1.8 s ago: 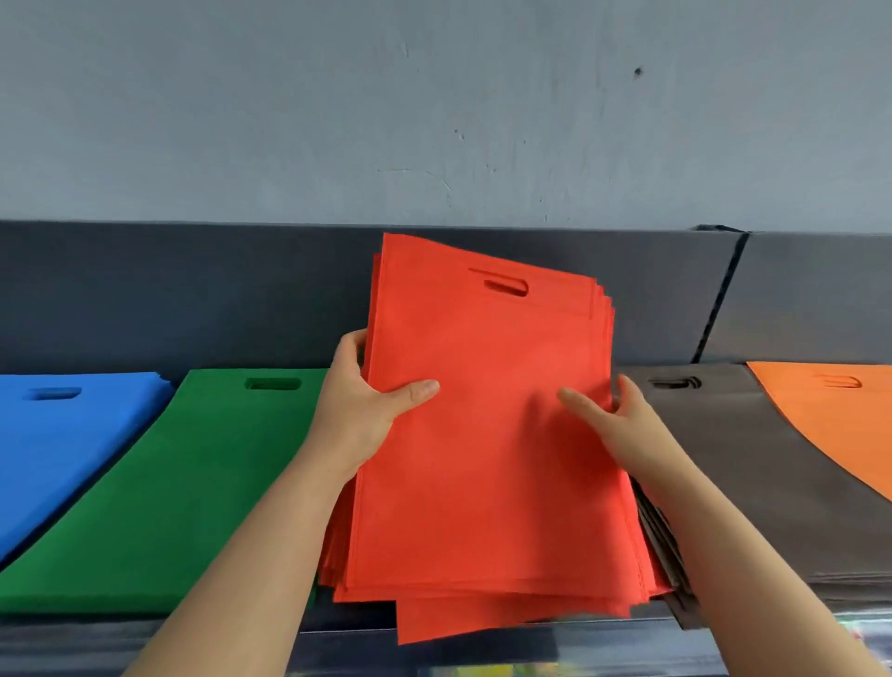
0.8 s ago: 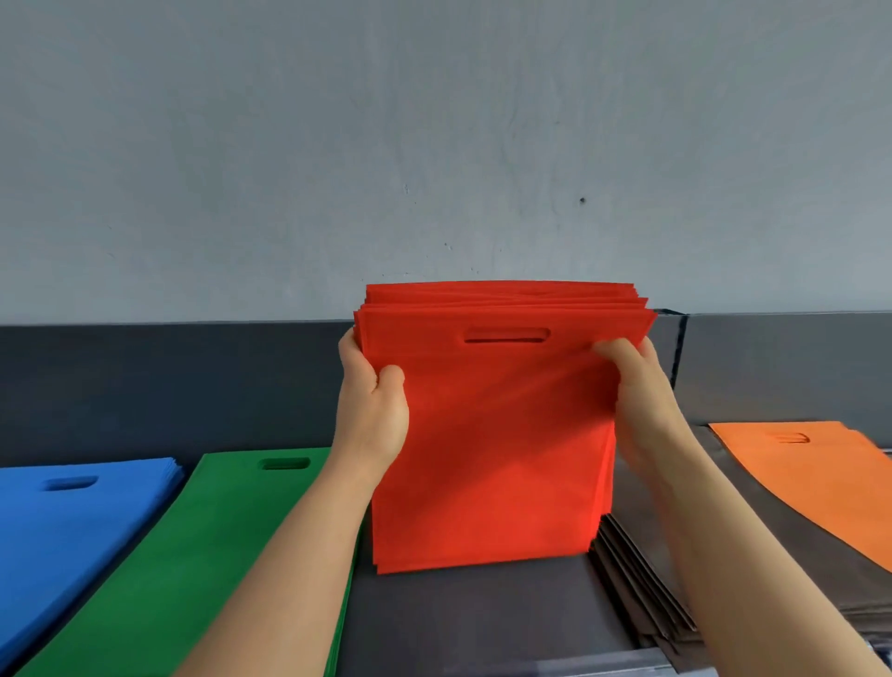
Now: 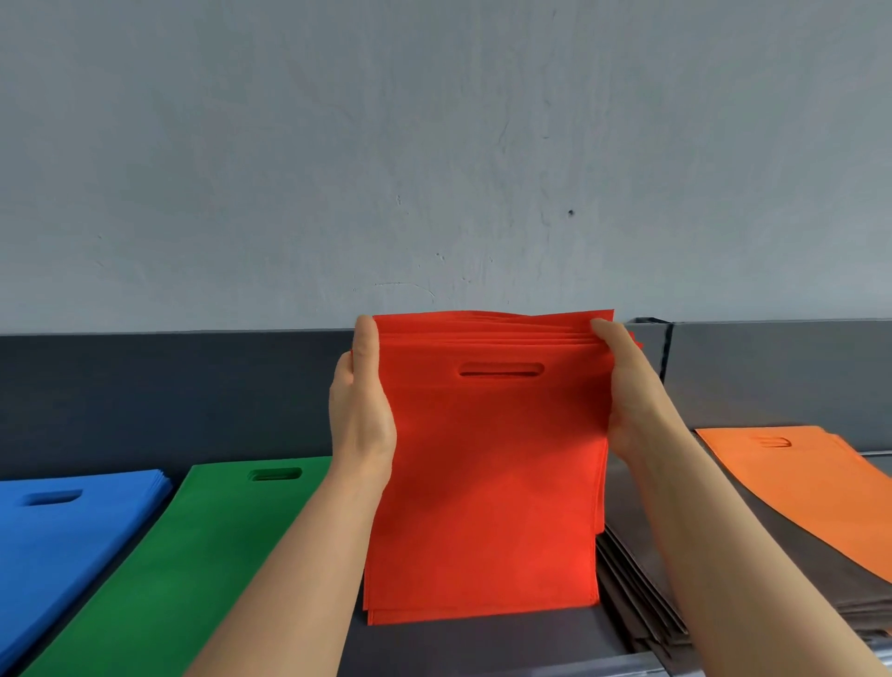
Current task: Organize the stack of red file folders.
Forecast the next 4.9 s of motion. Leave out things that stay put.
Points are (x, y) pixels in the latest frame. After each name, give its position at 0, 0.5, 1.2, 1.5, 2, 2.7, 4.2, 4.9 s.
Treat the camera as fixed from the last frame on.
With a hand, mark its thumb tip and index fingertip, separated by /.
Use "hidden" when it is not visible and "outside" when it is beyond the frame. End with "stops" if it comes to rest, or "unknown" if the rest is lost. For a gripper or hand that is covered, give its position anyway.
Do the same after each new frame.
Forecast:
stack of red bags: (491, 468) (492, 470) (478, 469) (485, 426) (483, 446) (486, 460) (475, 554) (471, 553)
left hand: (368, 313)/(360, 321) (386, 306)/(393, 331) (354, 314)/(371, 354) (392, 339)/(385, 321) (374, 378)/(382, 356) (394, 446)/(394, 424) (448, 608)/(389, 548) (426, 668)/(368, 559)
right hand: (583, 314)/(572, 335) (594, 292)/(587, 328) (560, 356)/(536, 340) (563, 368)/(571, 335) (562, 374)/(558, 353) (568, 384)/(558, 386) (560, 576)/(573, 563) (573, 667)/(573, 573)

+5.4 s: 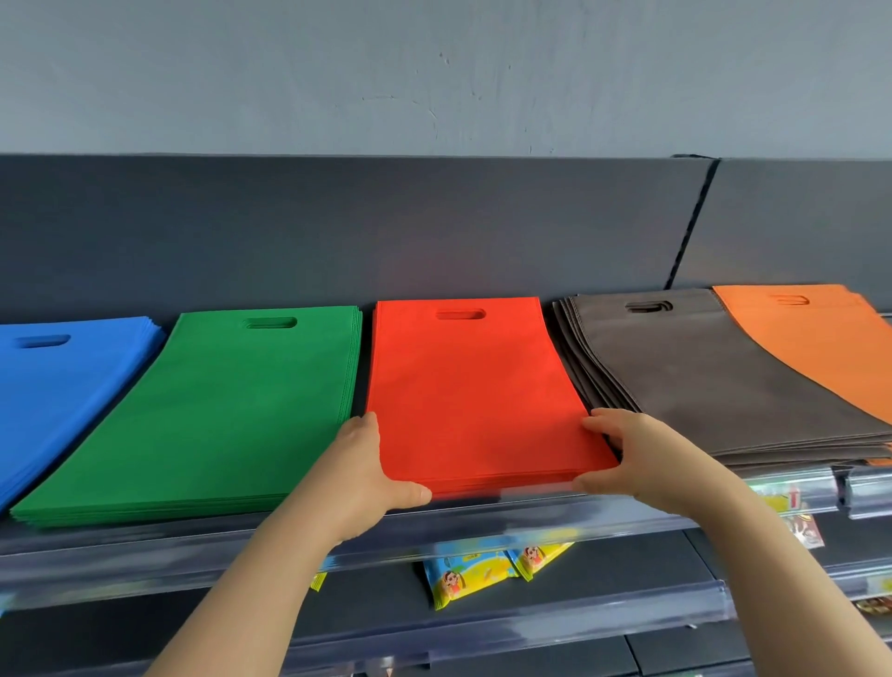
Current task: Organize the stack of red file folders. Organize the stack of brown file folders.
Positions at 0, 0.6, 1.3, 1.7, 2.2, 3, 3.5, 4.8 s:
stack of brown bags: (694, 374) (694, 374) (690, 382) (700, 388) (717, 361) (681, 361) (675, 359) (776, 301)
stack of orange bags: (824, 339) (824, 339) (824, 339) (824, 339) outside outside outside outside
left hand: (434, 483)/(374, 397) (514, 394)/(496, 368) (640, 374)/(590, 373) (636, 353)/(582, 353) (681, 296)/(617, 260) (628, 295)/(568, 259) (625, 292)/(563, 252) (679, 211)/(679, 180)
right hand: (567, 482)/(576, 408) (633, 406)/(636, 381) (717, 379)/(706, 352) (733, 380)/(721, 352) (755, 322)/(772, 306) (756, 382)/(722, 359) (759, 368)/(724, 351) outside/(855, 173)

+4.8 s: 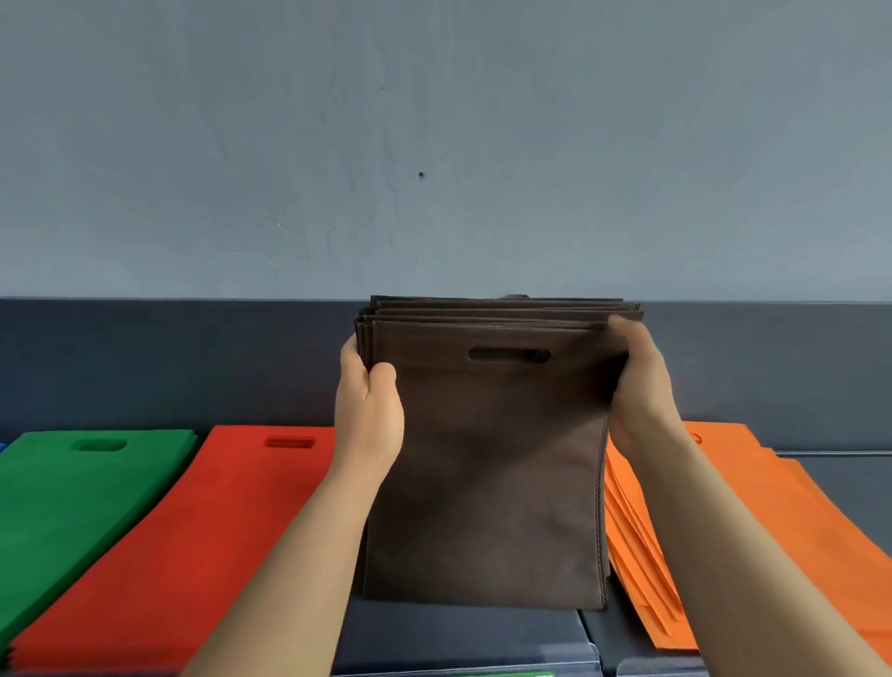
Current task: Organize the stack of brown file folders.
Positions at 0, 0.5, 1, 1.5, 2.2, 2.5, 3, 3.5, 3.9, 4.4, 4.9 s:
stack of brown bags: (495, 454) (499, 469) (496, 471) (491, 429) (499, 458) (490, 453) (488, 420) (491, 450) (505, 413) (484, 479) (483, 533)
left hand: (383, 363)/(390, 334) (379, 295)/(391, 323) (358, 305)/(376, 341) (373, 269)/(376, 314) (380, 299)/(388, 339) (355, 307)/(362, 341) (381, 321)/(380, 301) (384, 336)/(386, 311) (402, 404)/(395, 386) (379, 470)/(380, 468) (389, 510)/(387, 515)
right hand: (607, 319)/(587, 326) (613, 287)/(594, 325) (624, 291)/(588, 308) (561, 337)/(585, 299) (609, 301)/(602, 332) (569, 330)/(567, 313) (567, 339)/(581, 302) (585, 365)/(575, 350) (602, 340)/(591, 339) (572, 471)/(556, 432) (561, 514)/(566, 489)

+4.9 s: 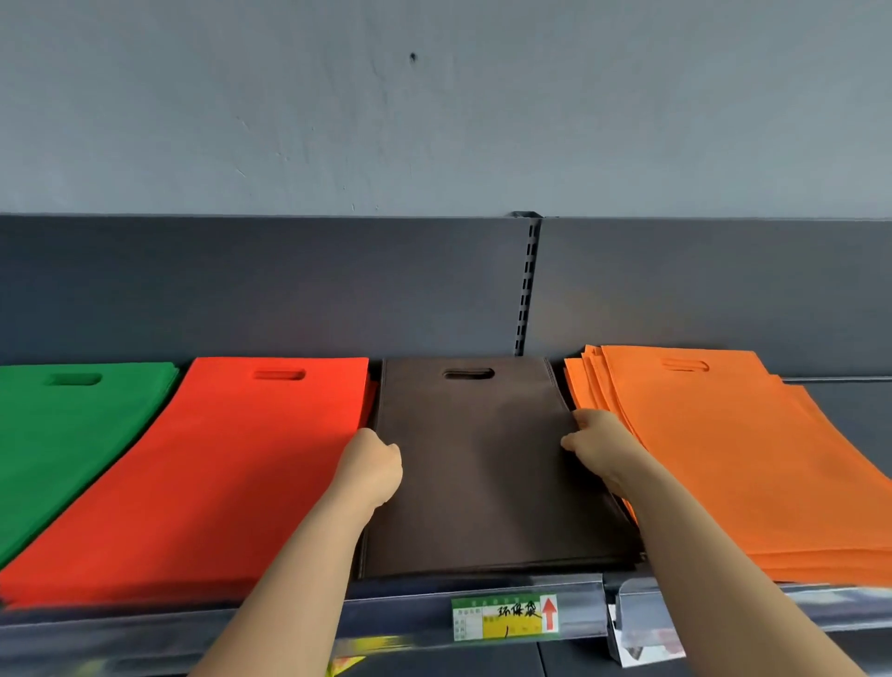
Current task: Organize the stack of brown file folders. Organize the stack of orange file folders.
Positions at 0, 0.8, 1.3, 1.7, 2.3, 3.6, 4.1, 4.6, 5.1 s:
stack of orange bags: (732, 461) (732, 461) (732, 461) (732, 461) (732, 461) (738, 475) (741, 474) (810, 318) (857, 346)
left hand: (388, 444)/(385, 449) (413, 507)/(395, 490) (433, 564)/(384, 460) (416, 569)/(393, 471) (416, 575)/(397, 482) (674, 432)/(615, 418) (680, 395)/(650, 402) (717, 269)/(696, 251) (733, 261)/(745, 242)
right hand: (565, 445)/(569, 419) (556, 536)/(568, 500) (571, 569)/(589, 485) (585, 575)/(586, 496) (583, 580)/(584, 502) (817, 433)/(829, 438) (793, 406)/(802, 422) outside outside

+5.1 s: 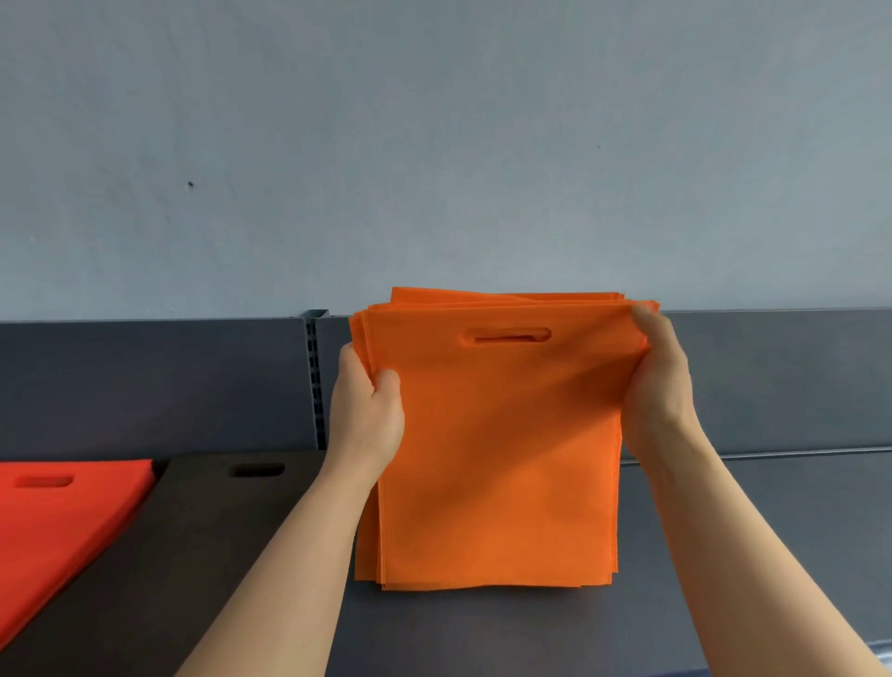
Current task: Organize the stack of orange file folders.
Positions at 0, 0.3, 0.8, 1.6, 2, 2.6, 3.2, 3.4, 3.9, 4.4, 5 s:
stack of orange bags: (499, 441) (494, 438) (486, 460) (483, 460) (487, 466) (488, 469) (486, 442) (492, 418) (489, 456) (483, 438) (485, 460)
left hand: (384, 363)/(396, 346) (389, 306)/(356, 316) (379, 279)/(357, 316) (364, 306)/(371, 351) (392, 303)/(387, 344) (361, 311)/(367, 353) (375, 312)/(371, 306) (393, 354)/(391, 337) (396, 359)/(393, 351) (400, 358)/(380, 328) (397, 376)/(398, 367)
right hand: (621, 303)/(597, 314) (611, 303)/(608, 323) (611, 290)/(590, 342) (610, 298)/(604, 337) (596, 303)/(604, 340) (614, 293)/(587, 310) (569, 351)/(591, 320) (574, 323)/(596, 299) (584, 362)/(595, 332) (576, 401)/(575, 365) (581, 406)/(572, 387)

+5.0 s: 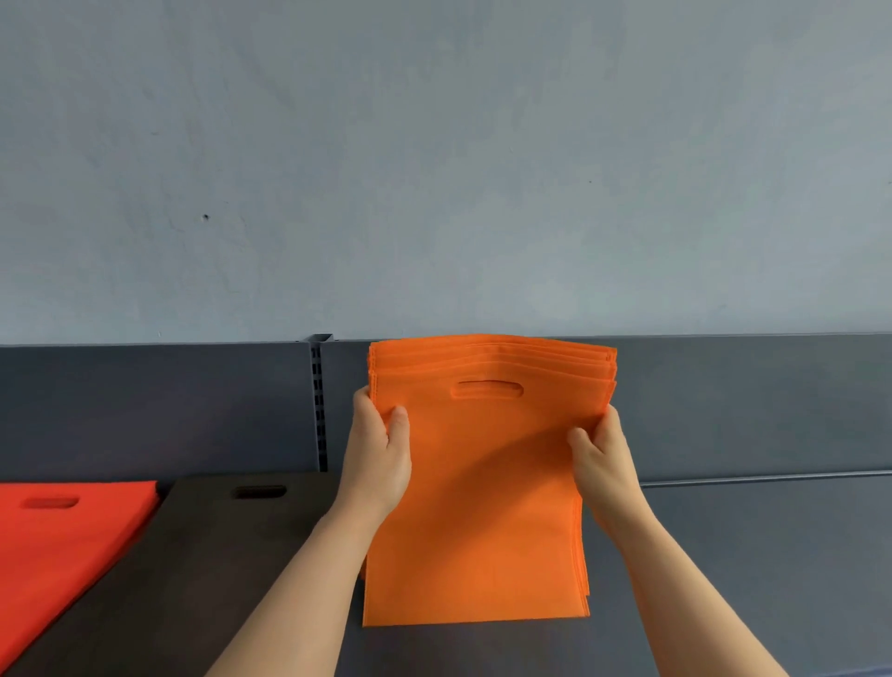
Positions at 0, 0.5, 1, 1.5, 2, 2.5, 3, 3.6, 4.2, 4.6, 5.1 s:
stack of orange bags: (484, 480) (483, 496) (469, 575) (469, 584) (468, 580) (467, 583) (467, 584) (481, 594) (484, 590) (478, 595) (478, 601)
left hand: (399, 398)/(400, 389) (397, 452)/(399, 443) (383, 541)/(387, 551) (405, 552)/(365, 539) outside/(397, 592) outside/(393, 600) outside/(393, 602) outside/(404, 625) outside/(409, 639) outside/(401, 650) outside/(392, 650)
right hand: (576, 428)/(567, 410) (574, 412)/(570, 426) (546, 503)/(549, 480) (544, 558)/(555, 562) outside/(568, 586) outside/(567, 598) outside/(564, 617) outside/(564, 636) outside/(567, 642) outside/(568, 657) outside/(579, 662)

